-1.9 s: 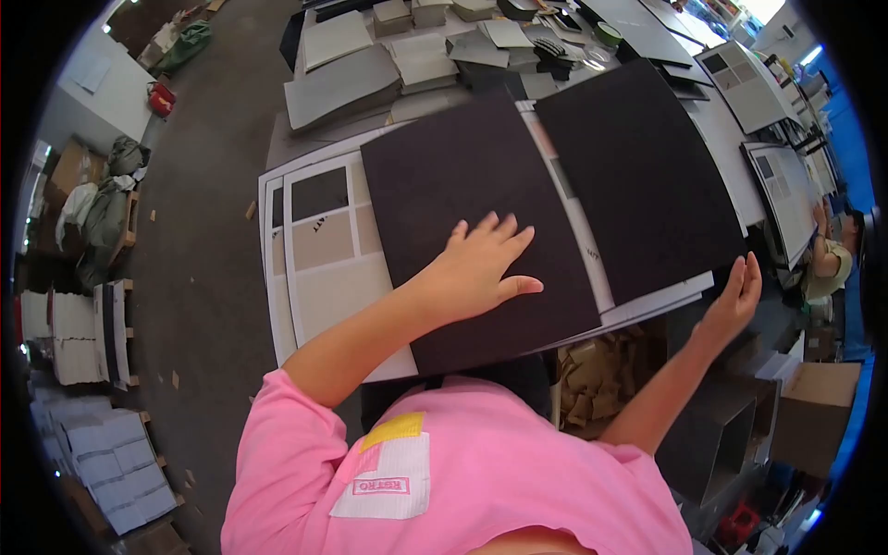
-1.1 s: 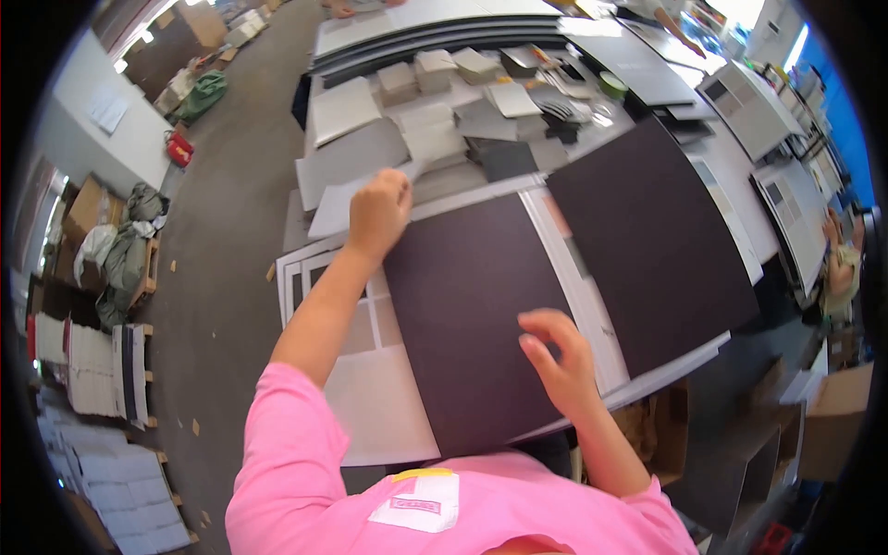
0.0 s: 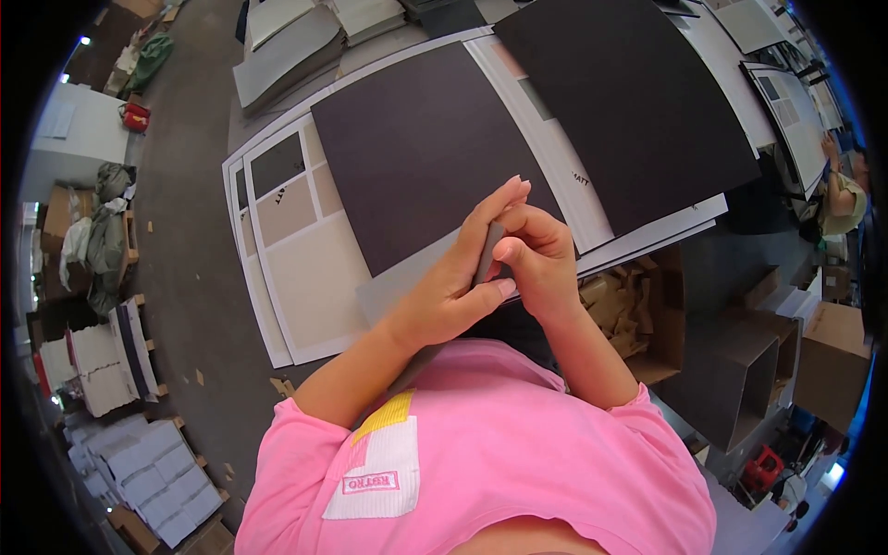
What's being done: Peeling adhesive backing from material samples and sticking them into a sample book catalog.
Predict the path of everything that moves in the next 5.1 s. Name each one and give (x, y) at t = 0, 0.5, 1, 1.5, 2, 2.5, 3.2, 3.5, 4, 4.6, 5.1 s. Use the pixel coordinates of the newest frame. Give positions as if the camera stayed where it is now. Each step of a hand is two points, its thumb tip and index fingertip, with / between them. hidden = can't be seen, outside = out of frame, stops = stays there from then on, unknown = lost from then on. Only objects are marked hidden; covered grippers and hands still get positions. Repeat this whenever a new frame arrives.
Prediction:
large gray sample sheet: (413, 277) (434, 290) (450, 297) (463, 301) (478, 311) (492, 325) (503, 329) (602, 347) (691, 388) (669, 320) (690, 302)
large brown backing paper: hidden hidden hidden hidden hidden hidden hidden (573, 263) (614, 315) (612, 295) (603, 368)
left hand: (501, 293)/(514, 184) (508, 295)/(513, 185) (514, 298)/(517, 188) (520, 305)/(512, 184) (518, 300)/(510, 179) (523, 288)/(543, 199) (533, 291)/(554, 207) (561, 299)/(591, 243) (590, 290)/(615, 263) (563, 228)/(569, 219) (523, 187)/(516, 170)
right hand: (490, 241)/(493, 246) (486, 244)/(502, 252) (502, 249)/(508, 258) (501, 246)/(505, 242) (518, 257)/(511, 249) (550, 282)/(537, 269) (558, 283)/(548, 280) (588, 260)/(581, 265) (672, 304)/(653, 309) (635, 319)/(632, 325) (652, 324)/(630, 295)

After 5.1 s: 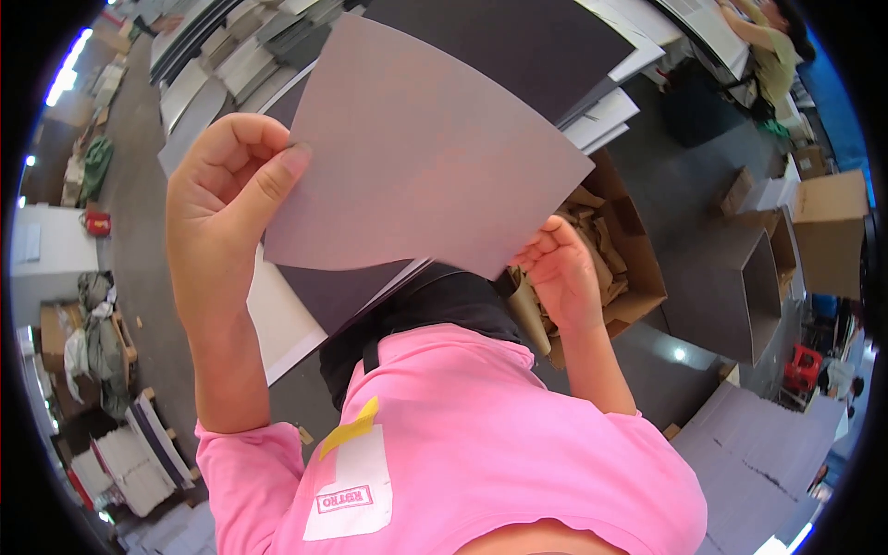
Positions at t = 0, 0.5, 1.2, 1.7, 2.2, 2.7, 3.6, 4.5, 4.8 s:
large gray sample sheet: (416, 160) (327, 195) (355, 217) (356, 219) (358, 218) (355, 222) stops
left hand: (293, 154)/(283, 145) (275, 257)/(254, 242) (319, 284)/(298, 270) (323, 285)/(298, 270) (325, 287)/(300, 270) (320, 289)/(296, 273) stops
right hand: (563, 244)/(531, 223) (427, 155)/(440, 143) (434, 171)/(442, 162) (434, 171)/(443, 163) (433, 172)/(442, 163) (428, 177)/(436, 169) (425, 179)/(437, 172) (426, 179)/(436, 169) (431, 166)/(431, 138)

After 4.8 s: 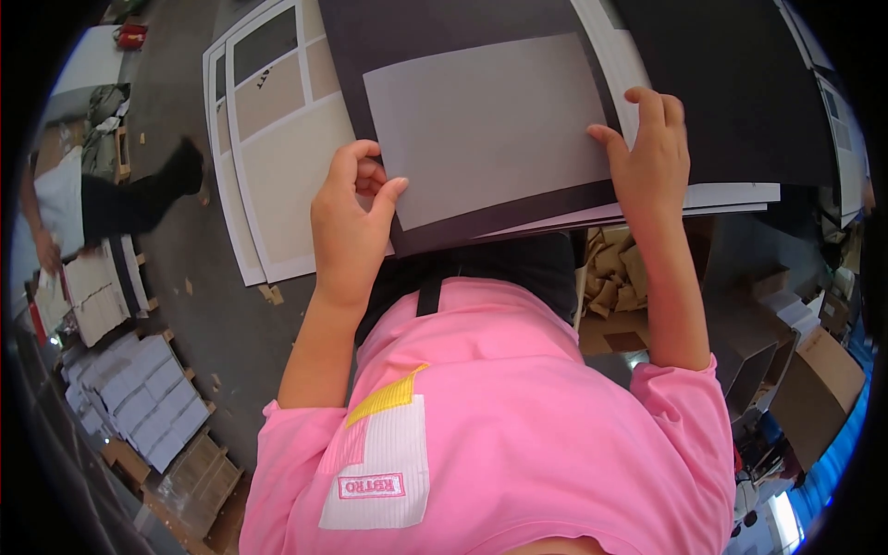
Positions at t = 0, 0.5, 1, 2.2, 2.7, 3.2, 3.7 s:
large gray sample sheet: (488, 130) (482, 126) (474, 133) (489, 127) (493, 130) (468, 132) (484, 133)
left hand: (400, 183)/(378, 153) (393, 182)/(374, 154) (388, 178)/(369, 162) outside outside outside (380, 21)/(380, 7)
right hand: (611, 121)/(634, 97) (556, 190)/(576, 119) (522, 93)/(549, 32) (457, 224)/(477, 142) (474, 247)/(470, 163) (499, 156)/(514, 86) (475, 144)/(490, 83)

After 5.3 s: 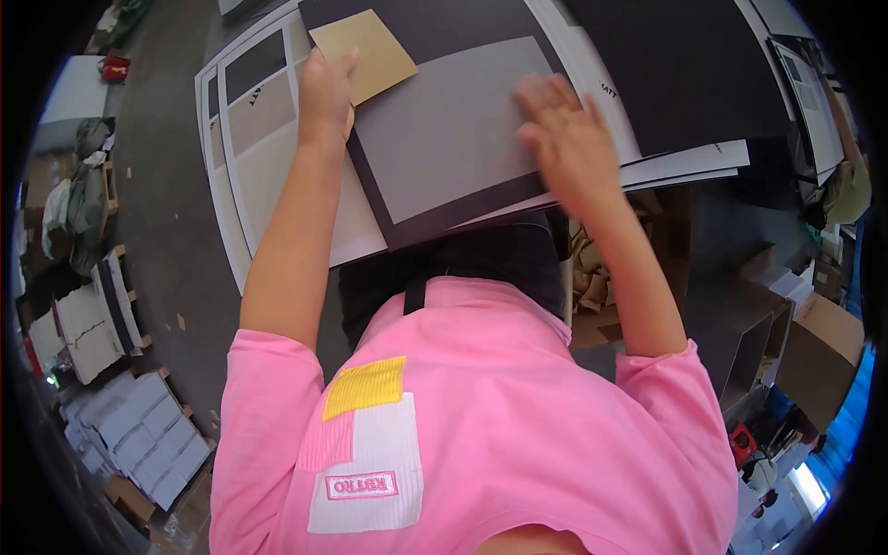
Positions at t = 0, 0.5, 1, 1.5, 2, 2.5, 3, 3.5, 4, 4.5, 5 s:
large gray sample sheet: (458, 132) (463, 114) stops
small light gray sample: (364, 58) (460, 113) (500, 204) (499, 210) (489, 205) (483, 214) (489, 222) (477, 178) (574, 324) (592, 349) (566, 223)
left hand: (355, 46)/(355, 37) (438, 147)/(451, 78) (522, 247)/(497, 107) (537, 254)/(514, 106) (523, 254)/(513, 90) (537, 303)/(532, 93) (541, 321)/(531, 90) (524, 335)/(467, 76) (637, 380)/(571, 124) (660, 390)/(609, 157) (603, 312)/(579, 121)
right hand: (499, 152)/(498, 106) (504, 180)/(524, 128) (508, 174)/(505, 155) (502, 172)/(503, 181) (510, 162)/(502, 188) (501, 198)/(507, 201) (501, 208)/(502, 216) (485, 210)/(490, 219) (547, 287)/(543, 265) (599, 295)/(587, 281) (584, 226)/(580, 224)

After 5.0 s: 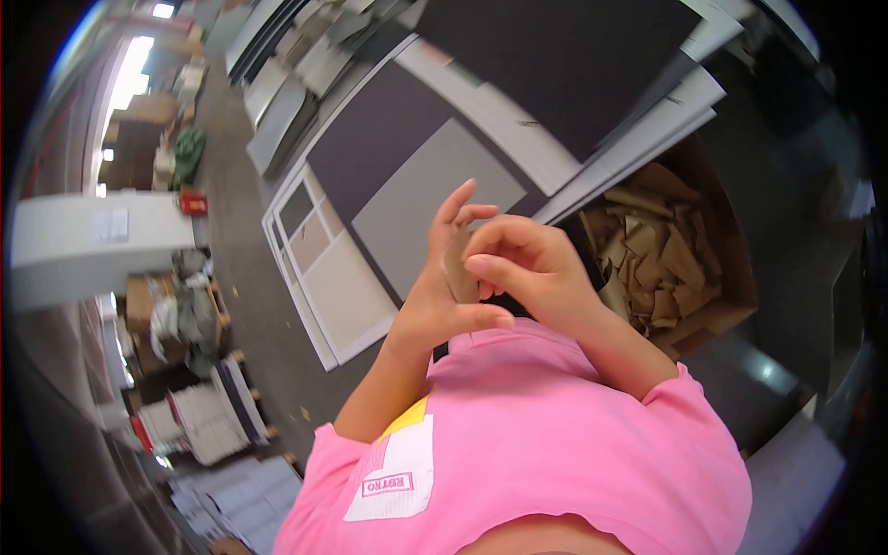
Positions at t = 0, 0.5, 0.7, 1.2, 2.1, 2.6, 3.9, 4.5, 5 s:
small light gray sample: (459, 271) (426, 275) (415, 271) (396, 270) (396, 255) (392, 261) (398, 274) (402, 275) (397, 266)
left hand: (515, 329)/(465, 183) (482, 323)/(449, 189) (474, 318)/(434, 184) (449, 312)/(413, 186) (440, 305)/(410, 184) (446, 282)/(383, 188) (455, 295)/(397, 193) (457, 301)/(401, 193) (430, 313)/(394, 192)
right hand: (474, 266)/(473, 266) (411, 276)/(430, 264) (405, 278)/(431, 261) (376, 273)/(398, 261) (397, 261)/(399, 258) (405, 269)/(394, 264) (401, 274)/(397, 272) (403, 275)/(400, 273) (408, 274)/(409, 276)

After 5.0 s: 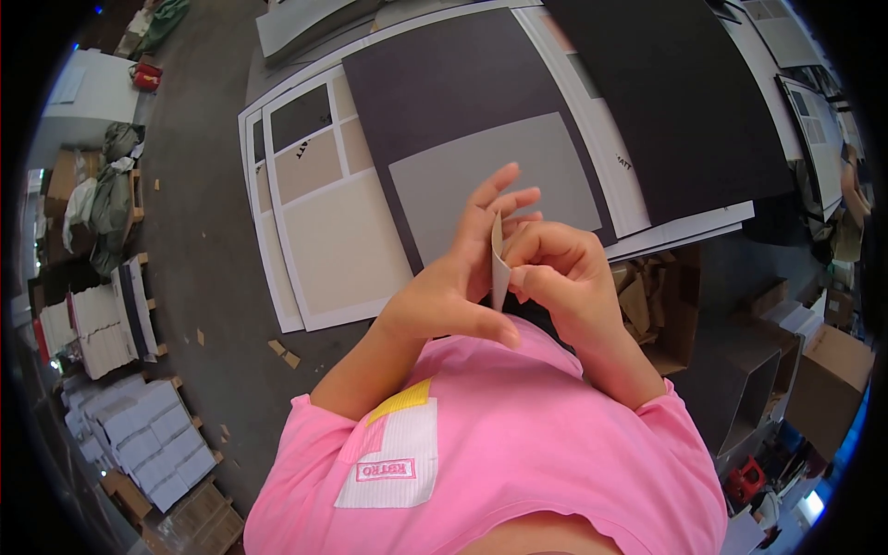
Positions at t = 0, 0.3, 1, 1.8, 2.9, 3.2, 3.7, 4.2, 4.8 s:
small light gray sample: (499, 266) (499, 264) (526, 249) (422, 109) (423, 122) stops
left hand: (531, 336)/(521, 174) (479, 251)/(471, 163) (481, 237)/(479, 231) (379, 119)/(366, 115) (392, 136)/(378, 127) (392, 136)/(378, 126) (391, 138)/(378, 126) (386, 135)/(375, 126) (386, 137)/(370, 128)
right hand: (513, 282)/(514, 285) (527, 263)/(527, 273) (657, 268)/(650, 264) (468, 97)/(480, 105) (464, 112)/(479, 114) (465, 111)/(479, 114) (464, 112)/(478, 116) (465, 113)/(479, 117) (473, 113)/(498, 110)

